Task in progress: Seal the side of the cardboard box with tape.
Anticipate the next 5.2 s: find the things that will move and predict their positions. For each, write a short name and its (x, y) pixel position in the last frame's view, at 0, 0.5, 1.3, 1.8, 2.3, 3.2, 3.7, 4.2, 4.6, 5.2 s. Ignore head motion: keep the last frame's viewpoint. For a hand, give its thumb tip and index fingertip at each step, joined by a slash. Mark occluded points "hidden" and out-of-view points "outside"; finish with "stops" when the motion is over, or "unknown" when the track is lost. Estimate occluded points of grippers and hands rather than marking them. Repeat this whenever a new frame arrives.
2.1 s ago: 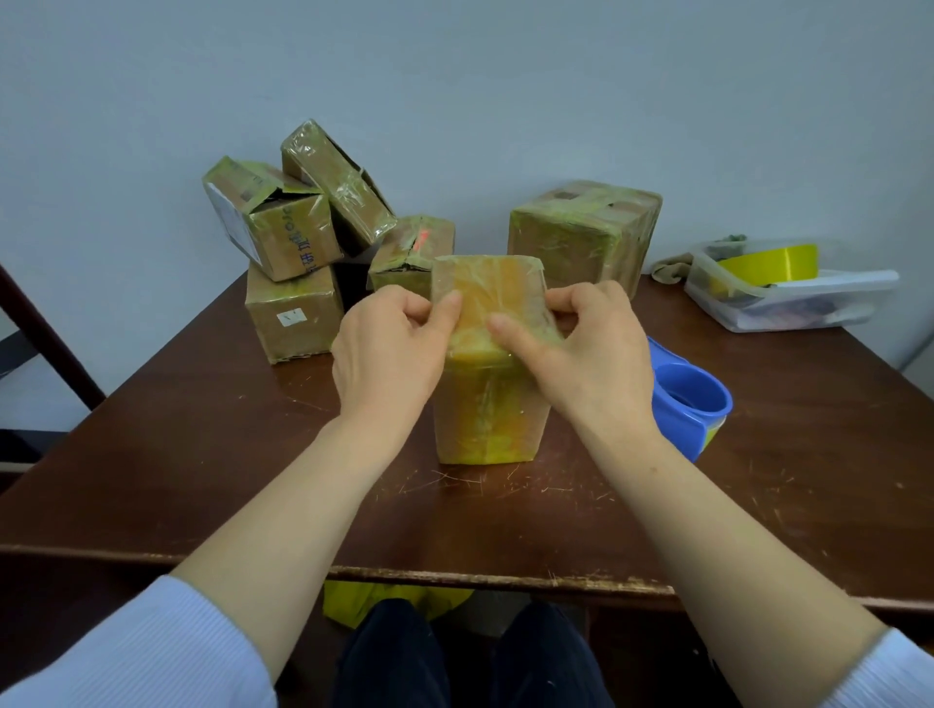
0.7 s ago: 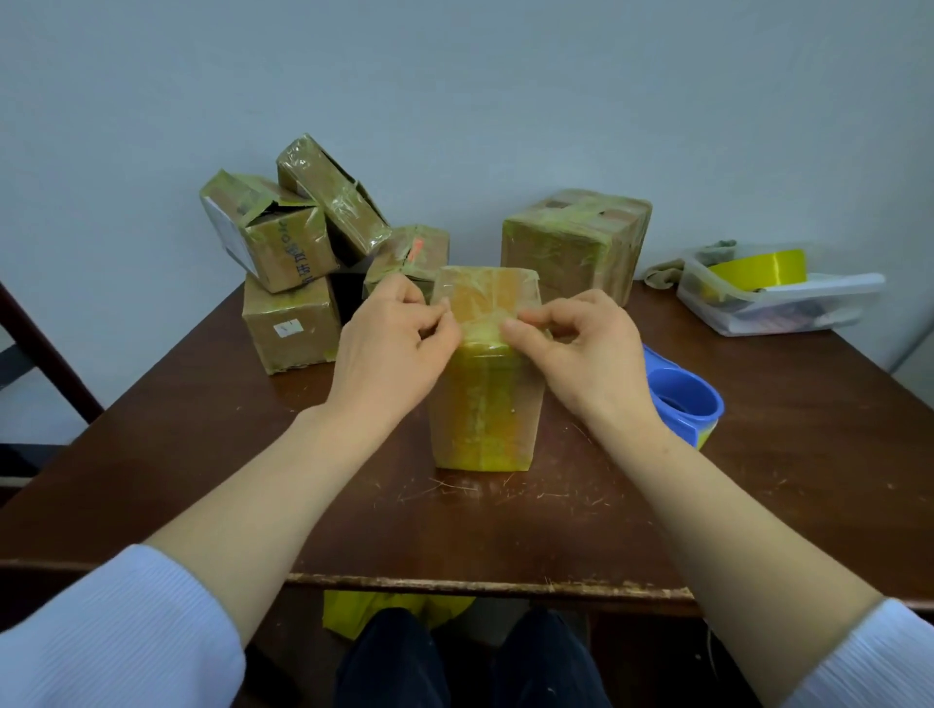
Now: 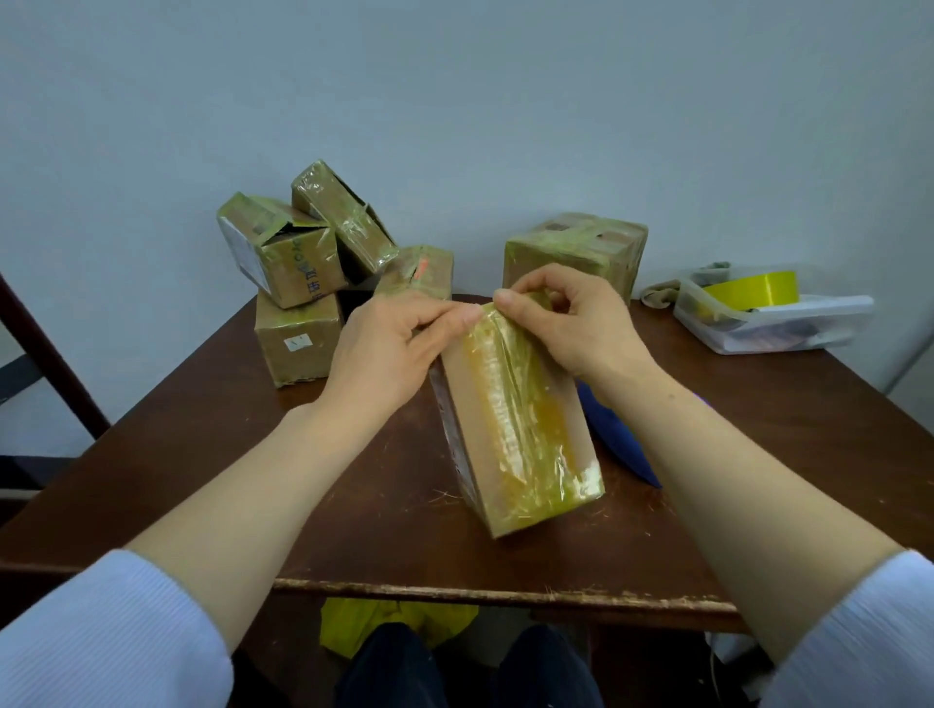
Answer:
taped cardboard box with shipping label: (514, 416) (442, 400) (428, 437) (433, 431) stops
blue tape dispenser: (628, 435) (628, 435) (637, 414) (636, 410) (651, 369) (622, 368) (595, 362) (607, 382) (589, 378) (585, 383)
left hand: (483, 303)/(482, 304) (389, 302)/(368, 348) (527, 409)/(480, 316) (528, 418)/(478, 326) (540, 298)/(550, 355) (544, 289)/(545, 310) (489, 307)/(497, 291) (448, 267)/(452, 274) (452, 284)/(450, 303) (468, 324)/(435, 330)
right hand: (493, 288)/(504, 297) (486, 466)/(483, 338) (607, 431)/(667, 431) (613, 447)/(654, 426) (710, 361)/(657, 367) (682, 371)/(618, 369) (611, 379)/(601, 377) (659, 409)/(606, 407) (603, 393)/(577, 405) (605, 403)/(579, 411)

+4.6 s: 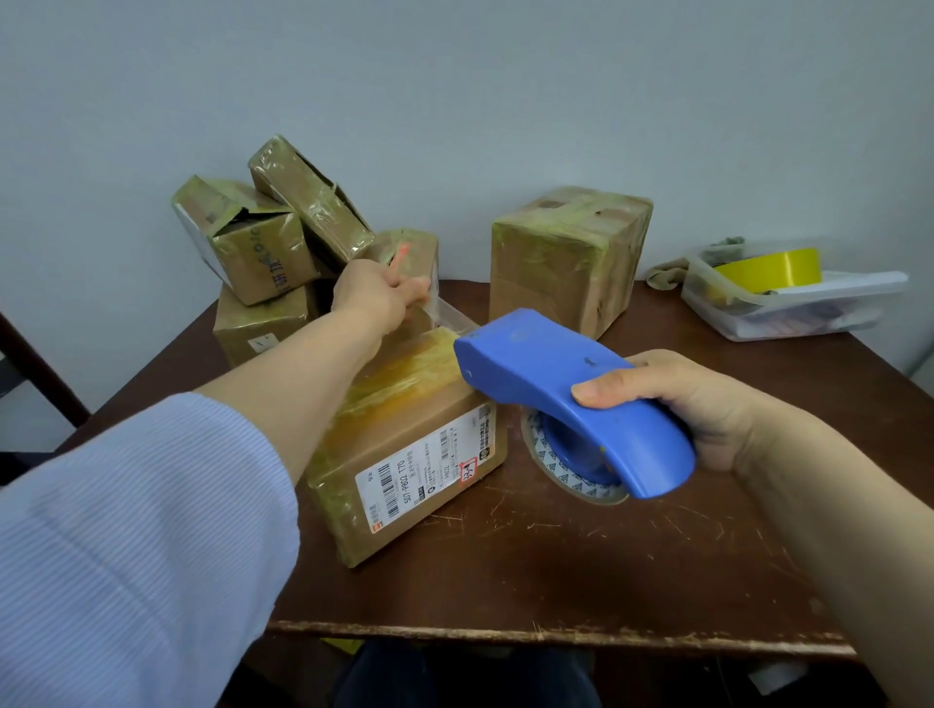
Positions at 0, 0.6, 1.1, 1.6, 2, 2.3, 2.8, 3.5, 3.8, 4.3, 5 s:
taped cardboard box with shipping label: (403, 441) (403, 441) (401, 440) (401, 448) (402, 449) (403, 449) (398, 453) (407, 457) (409, 452) (425, 404) (405, 441)
blue tape dispenser: (574, 404) (561, 389) (587, 397) (594, 468) (630, 542) (681, 571) (612, 521) (611, 410) (621, 431) stops
left hand: (428, 275)/(426, 296) (448, 320)/(414, 326) (461, 333)/(467, 315) (482, 421)/(460, 313) (480, 425)/(461, 318) (480, 428)/(461, 318) (520, 396)/(459, 315) (523, 410)/(444, 317) (480, 339)/(410, 318) (438, 284)/(428, 293) (400, 279)/(384, 319)
right hand: (594, 416)/(565, 425) (598, 425)/(568, 430) (591, 418)/(569, 429) (558, 433)/(553, 345) (620, 563)/(586, 381) (641, 583)/(593, 410) (535, 473)/(528, 407) (575, 450)/(601, 351) (550, 397)/(551, 425) (454, 282)/(473, 300) (468, 286)/(481, 325)

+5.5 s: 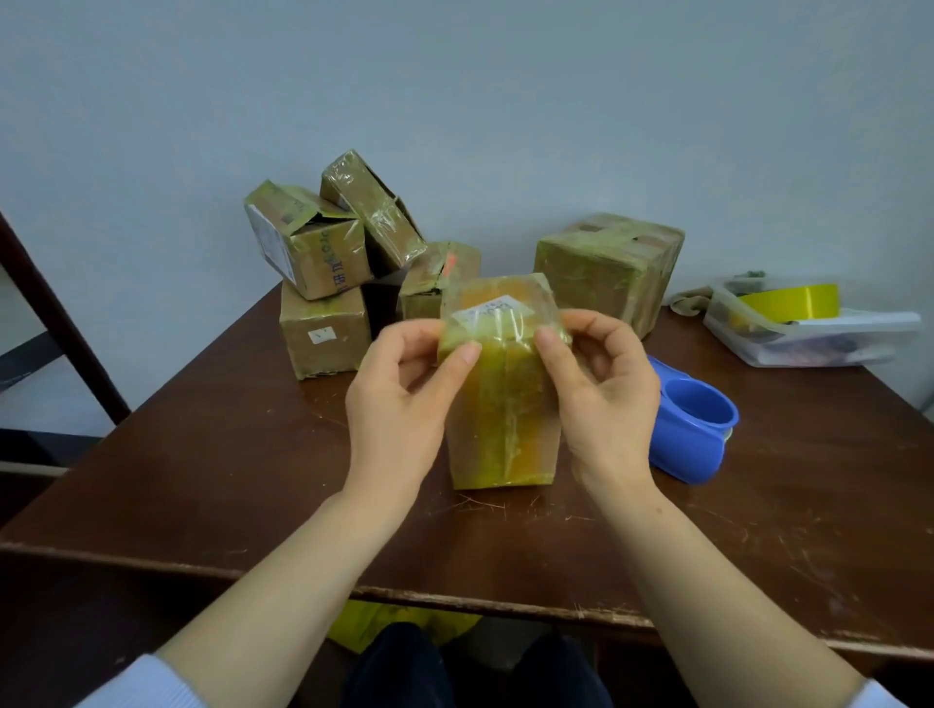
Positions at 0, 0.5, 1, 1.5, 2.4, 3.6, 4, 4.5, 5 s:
taped cardboard box with shipping label: (502, 380) (520, 398) (526, 401) (530, 403) (531, 401) (547, 450) (538, 454) (536, 452) (552, 454)
left hand: (476, 347)/(452, 325) (491, 356)/(483, 355) (507, 333)/(498, 333) (506, 338)/(503, 355) (536, 381)/(547, 357) (475, 370)/(466, 370) (476, 344)/(484, 354) (472, 344)/(483, 368) (522, 376)/(534, 342)
right hand: (538, 331)/(562, 314) (561, 353)/(582, 359) (556, 341)/(580, 324) (559, 353)/(578, 333) (552, 382)/(548, 371) (502, 380)/(491, 337) (490, 390)/(468, 360) (663, 482)/(621, 466) (521, 467)/(519, 363)

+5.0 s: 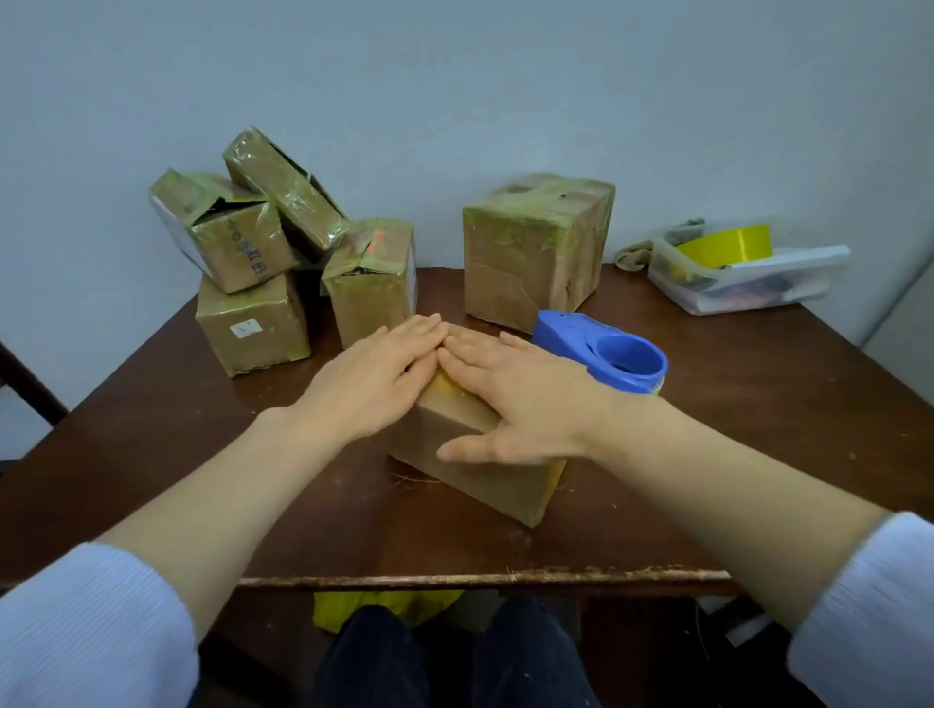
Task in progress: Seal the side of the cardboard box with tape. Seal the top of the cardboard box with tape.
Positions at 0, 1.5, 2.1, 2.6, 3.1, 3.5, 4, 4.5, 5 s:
taped cardboard box with shipping label: (474, 423) (485, 414) (600, 147) (579, 142) (546, 163) (520, 158) (525, 148) stops
flat cardboard box with torn top: (287, 190) (287, 190) (287, 190) (287, 190) (287, 190) (287, 190) (287, 190) (287, 190) (269, 166)
left hand: (438, 347)/(452, 311) (547, 455)/(533, 369) (501, 143)/(418, 111) (502, 105)/(483, 103) (505, 176)/(480, 137) (425, 192)/(401, 138) (394, 182)/(377, 122) (248, 194)/(232, 149) (244, 223)/(217, 167)
right hand: (435, 440)/(433, 335) (529, 481)/(520, 354) (662, 142)/(668, 160) (664, 77)/(652, 133) (577, 148)/(622, 115) (534, 172)/(539, 89) (490, 173)/(498, 95) (306, 211)/(332, 164) (302, 211)/(317, 186)

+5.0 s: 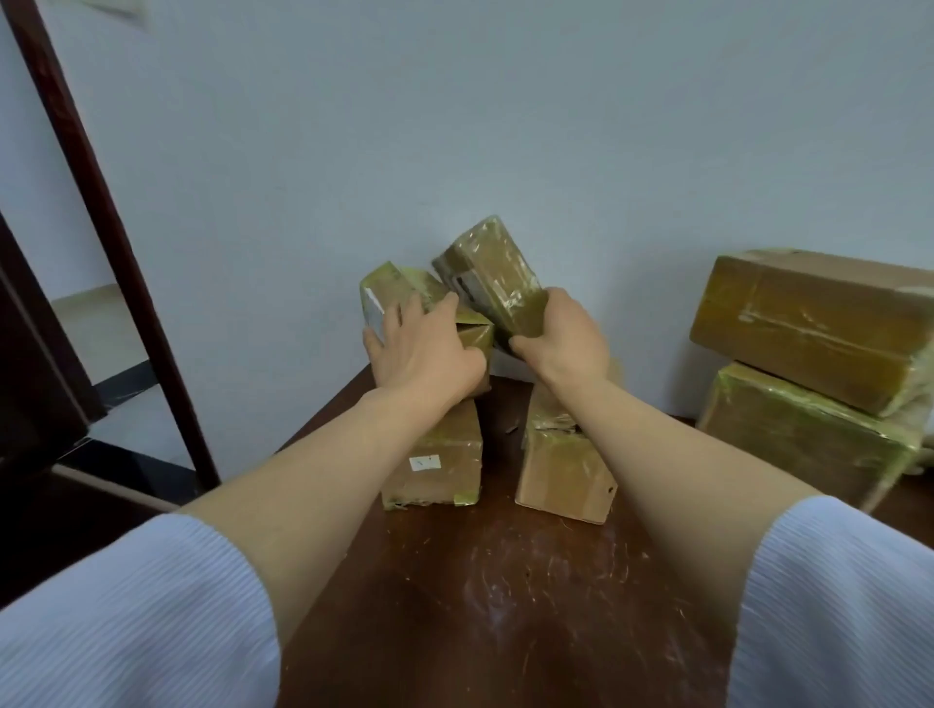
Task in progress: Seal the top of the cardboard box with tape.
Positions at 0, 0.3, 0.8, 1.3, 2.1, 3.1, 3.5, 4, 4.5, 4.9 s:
blue tape dispenser: outside outside outside outside outside outside outside outside (839, 706) outside
flat cardboard box with torn top: (493, 282) (535, 224) (604, 632) outside outside stops
left hand: (463, 350)/(448, 281) (447, 277)/(436, 231) (520, 560)/(429, 464) outside/(625, 615) (763, 661)/(728, 595) (702, 629)/(742, 654) (641, 607)/(665, 625) (538, 563)/(536, 577) (544, 590)/(519, 595) (555, 602)/(513, 592)
right hand: (517, 337)/(538, 310) (586, 315)/(620, 245) outside/(799, 704) outside outside outside outside outside outside outside

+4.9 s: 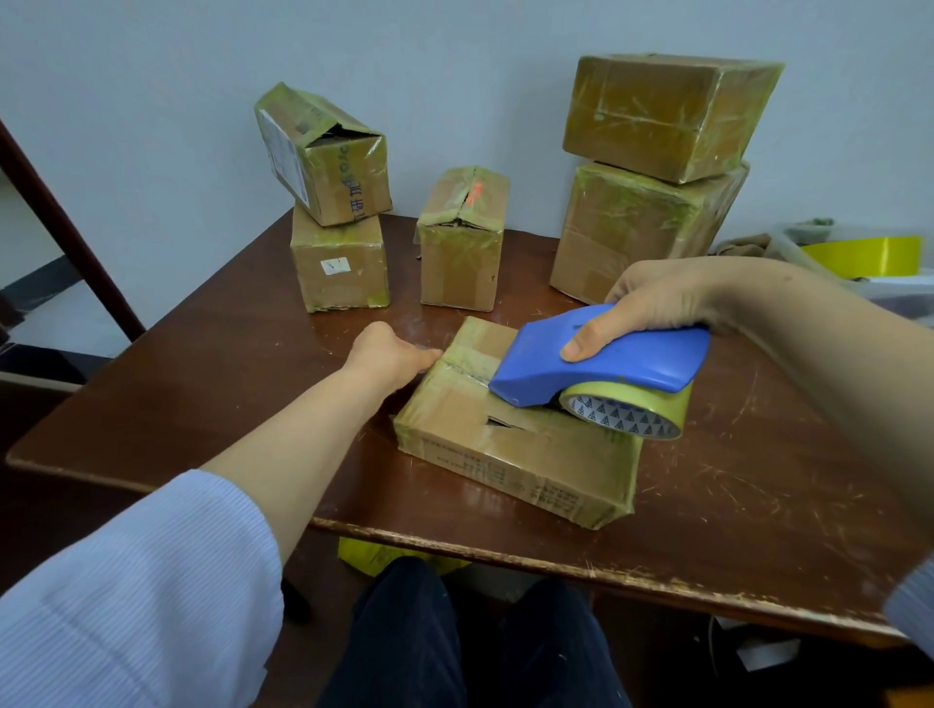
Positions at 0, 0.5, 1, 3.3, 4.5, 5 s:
blue tape dispenser: (603, 368) (601, 369) (601, 378) hidden (800, 550) (776, 505)
flat cardboard box with torn top: (518, 425) (518, 425) (533, 425) hidden (574, 399) (553, 397)
left hand: (441, 347)/(414, 353) (451, 343)/(448, 356) (490, 339)/(452, 356) unknown
right hand: (569, 356)/(600, 360) (560, 368)/(603, 357) (590, 433)/(547, 327) unknown

